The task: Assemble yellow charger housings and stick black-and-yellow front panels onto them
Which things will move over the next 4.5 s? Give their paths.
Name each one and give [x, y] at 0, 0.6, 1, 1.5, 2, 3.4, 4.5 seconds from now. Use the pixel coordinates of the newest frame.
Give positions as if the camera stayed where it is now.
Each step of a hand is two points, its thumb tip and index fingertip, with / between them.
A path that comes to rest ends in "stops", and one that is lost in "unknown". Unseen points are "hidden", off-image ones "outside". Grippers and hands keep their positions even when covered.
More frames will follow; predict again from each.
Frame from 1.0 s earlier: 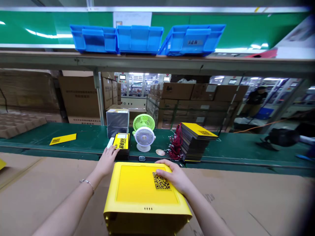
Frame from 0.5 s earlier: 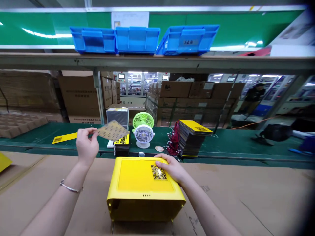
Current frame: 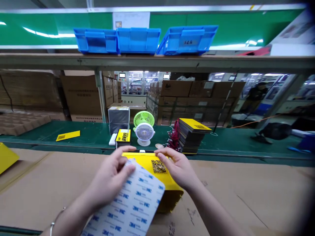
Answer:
black-and-yellow front panel: [128, 202] [154, 207] [148, 199] [144, 196] [151, 201] [155, 194] [153, 191]
white 3M backing paper: [128, 202] [153, 207] [148, 199] [144, 196] [154, 199] [163, 190] [158, 188]
left hand: [135, 164]/[135, 150] [145, 190]/[168, 194] [136, 180]/[158, 187] [141, 176]/[159, 180] [147, 185]/[165, 186] [157, 194]/[167, 176] [161, 198]/[174, 204]
right hand: [159, 154]/[155, 154] [160, 169]/[156, 171] [153, 172]/[151, 168] [151, 181]/[150, 183] [169, 178]/[166, 167] [168, 177]/[167, 175] [163, 181]/[161, 180]

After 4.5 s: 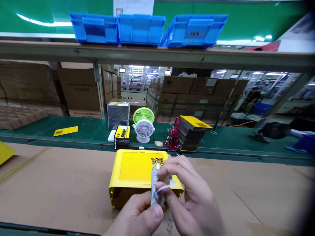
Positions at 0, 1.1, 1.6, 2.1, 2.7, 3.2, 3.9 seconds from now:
black-and-yellow front panel: [156, 193] [124, 178] [148, 195] [139, 192] [144, 163] stops
left hand: [165, 203]/[177, 207] [102, 151]/[135, 143] [125, 170]/[132, 147] [118, 174]/[144, 144] [139, 182]/[140, 152] [143, 187]/[141, 157] [133, 175]/[130, 151]

